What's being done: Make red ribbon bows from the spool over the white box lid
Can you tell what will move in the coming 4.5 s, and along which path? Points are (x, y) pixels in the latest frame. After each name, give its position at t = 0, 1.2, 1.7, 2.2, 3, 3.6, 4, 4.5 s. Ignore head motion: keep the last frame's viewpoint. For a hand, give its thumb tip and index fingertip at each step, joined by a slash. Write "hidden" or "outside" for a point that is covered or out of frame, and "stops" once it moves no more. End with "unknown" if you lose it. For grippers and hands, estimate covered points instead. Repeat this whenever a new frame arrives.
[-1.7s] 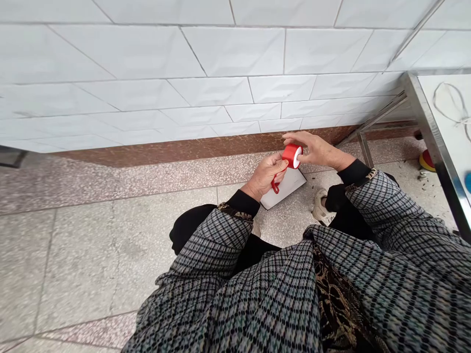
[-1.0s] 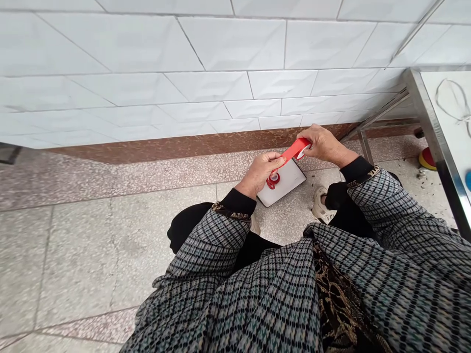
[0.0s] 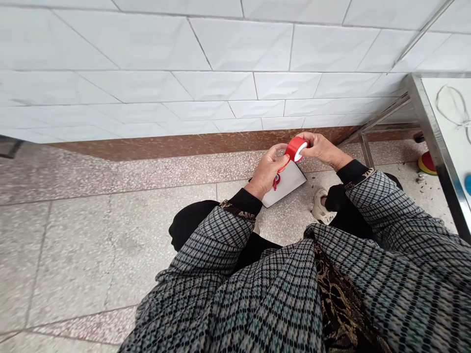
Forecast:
red ribbon spool with white core: (297, 149) (295, 154) (353, 119) (339, 122) (299, 136) (298, 138) (300, 135) (299, 132)
left hand: (293, 155)/(289, 151) (293, 153)/(290, 155) (283, 210)/(277, 201) (210, 133)/(211, 142) (299, 133)/(290, 143) (293, 137)/(283, 144) (291, 133)/(286, 145) (292, 137)/(290, 150)
right hand: (298, 154)/(294, 145) (299, 154)/(283, 145) (356, 123)/(352, 107) (339, 124)/(334, 112) (308, 137)/(292, 124) (306, 138)/(290, 126) (304, 138)/(290, 121) (302, 138)/(290, 120)

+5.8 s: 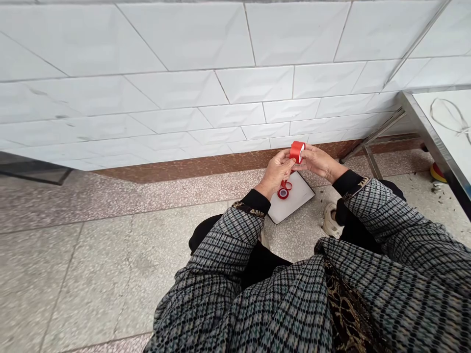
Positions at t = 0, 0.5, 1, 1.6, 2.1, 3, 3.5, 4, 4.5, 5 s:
left hand: (301, 158)/(295, 153) (301, 165)/(294, 162) (298, 156)/(289, 164) (298, 155)/(290, 164) (298, 159)/(292, 163) (299, 158)/(289, 162) (302, 160)/(297, 154) (301, 163)/(297, 157) (296, 158)/(287, 166) (296, 156)/(289, 165)
right hand: (295, 155)/(293, 148) (300, 163)/(294, 159) unknown

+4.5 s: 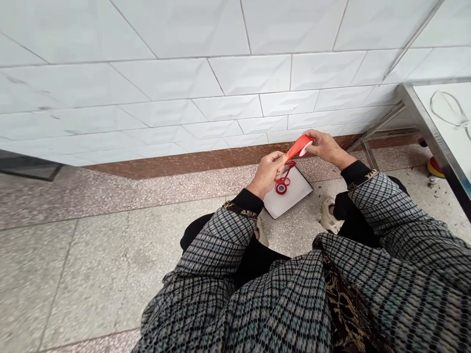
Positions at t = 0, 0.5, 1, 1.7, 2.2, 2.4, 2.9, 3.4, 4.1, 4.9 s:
red ribbon spool with white core: (304, 146) (301, 145) (300, 144) (299, 146) (296, 149) (295, 152) (305, 151) (301, 150) stops
left hand: (293, 152)/(284, 161) (294, 150)/(287, 159) (296, 155)/(290, 160) (295, 157)/(289, 153) (300, 157)/(294, 151) (297, 157)/(292, 155) (292, 154)/(283, 161) (294, 155)/(287, 164) (300, 157)/(293, 168) (300, 156)/(293, 153)
right hand: (302, 149)/(300, 141) (301, 150)/(298, 142) (299, 150)/(297, 142) (296, 150)/(295, 143) (295, 154)/(292, 150) (297, 158)/(291, 147) (306, 156)/(302, 150) (301, 156)/(296, 148) (297, 156)/(293, 147) (293, 155)/(292, 150)

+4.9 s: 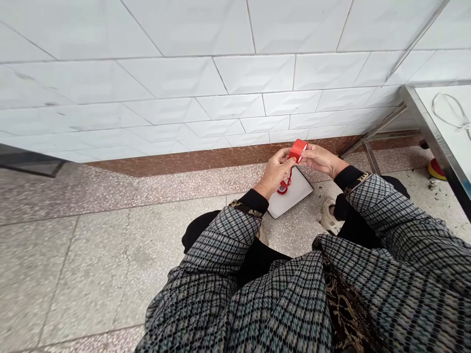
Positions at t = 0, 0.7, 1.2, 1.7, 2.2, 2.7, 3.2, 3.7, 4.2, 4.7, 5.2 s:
red ribbon spool with white core: (299, 150) (298, 159) (304, 147) (300, 150) (298, 151) (296, 153) (298, 161) (305, 153) (302, 151) (299, 149) (298, 150)
left hand: (301, 156)/(294, 152) (299, 161)/(294, 160) (298, 155)/(287, 164) (298, 155)/(289, 164) (298, 156)/(286, 164) (299, 158)/(294, 154) (300, 166)/(296, 162) (297, 159)/(287, 165) (301, 156)/(289, 165) (299, 155)/(289, 158) (299, 154)/(297, 151)
right hand: (294, 155)/(294, 149) (299, 163)/(293, 156) (302, 154)/(298, 144) (298, 155)/(296, 148) (295, 156)/(293, 150) (294, 157)/(293, 152) (297, 163)/(292, 160) (308, 156)/(302, 150) (302, 155)/(299, 149) (299, 152)/(297, 147) (297, 152)/(293, 149)

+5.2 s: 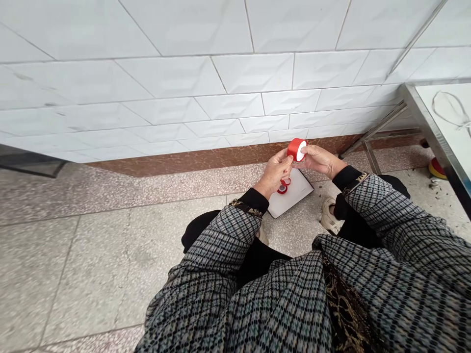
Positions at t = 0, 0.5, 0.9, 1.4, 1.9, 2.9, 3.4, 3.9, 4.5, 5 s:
red ribbon spool with white core: (297, 149) (296, 154) (301, 160) (304, 155) (303, 153) (301, 150) (300, 149) (302, 150) (298, 153) (299, 164)
left hand: (298, 153)/(297, 151) (297, 158)/(292, 157) (299, 161)/(292, 162) (294, 158)/(283, 163) (297, 160)/(287, 166) (300, 159)/(294, 168) (301, 159)/(295, 169) (301, 159)/(291, 160) (299, 162)/(296, 157) (300, 171)/(297, 167)
right hand: (296, 151)/(293, 148) (296, 158)/(291, 145) (305, 162)/(299, 158) (307, 159)/(301, 153) (304, 158)/(299, 150) (299, 155)/(295, 146) (298, 155)/(294, 144) (299, 154)/(297, 148) (297, 158)/(293, 151) (300, 169)/(293, 164)

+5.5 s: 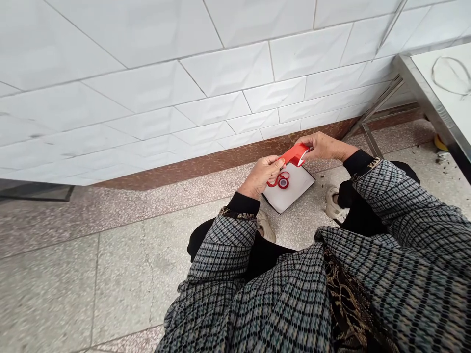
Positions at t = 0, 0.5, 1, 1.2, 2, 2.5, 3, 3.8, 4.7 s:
red ribbon spool with white core: (300, 154) (298, 167) (301, 157) (301, 155) (299, 152) (297, 152) (294, 156) (299, 148) (297, 148)
left hand: (291, 159)/(283, 168) (291, 162)/(289, 171) (289, 161)/(287, 170) (290, 159)/(285, 169) (297, 160)/(291, 170) (294, 158)/(292, 153) (292, 158)/(289, 161) (295, 159)/(285, 164) (298, 158)/(287, 167)
right hand: (300, 159)/(296, 154) (304, 169)/(301, 164) (298, 166)/(299, 155) (298, 165)/(298, 152) (299, 162)/(297, 149) (297, 160)/(291, 149) (294, 163)/(286, 148) (303, 152)/(294, 145) (294, 152)/(293, 143)

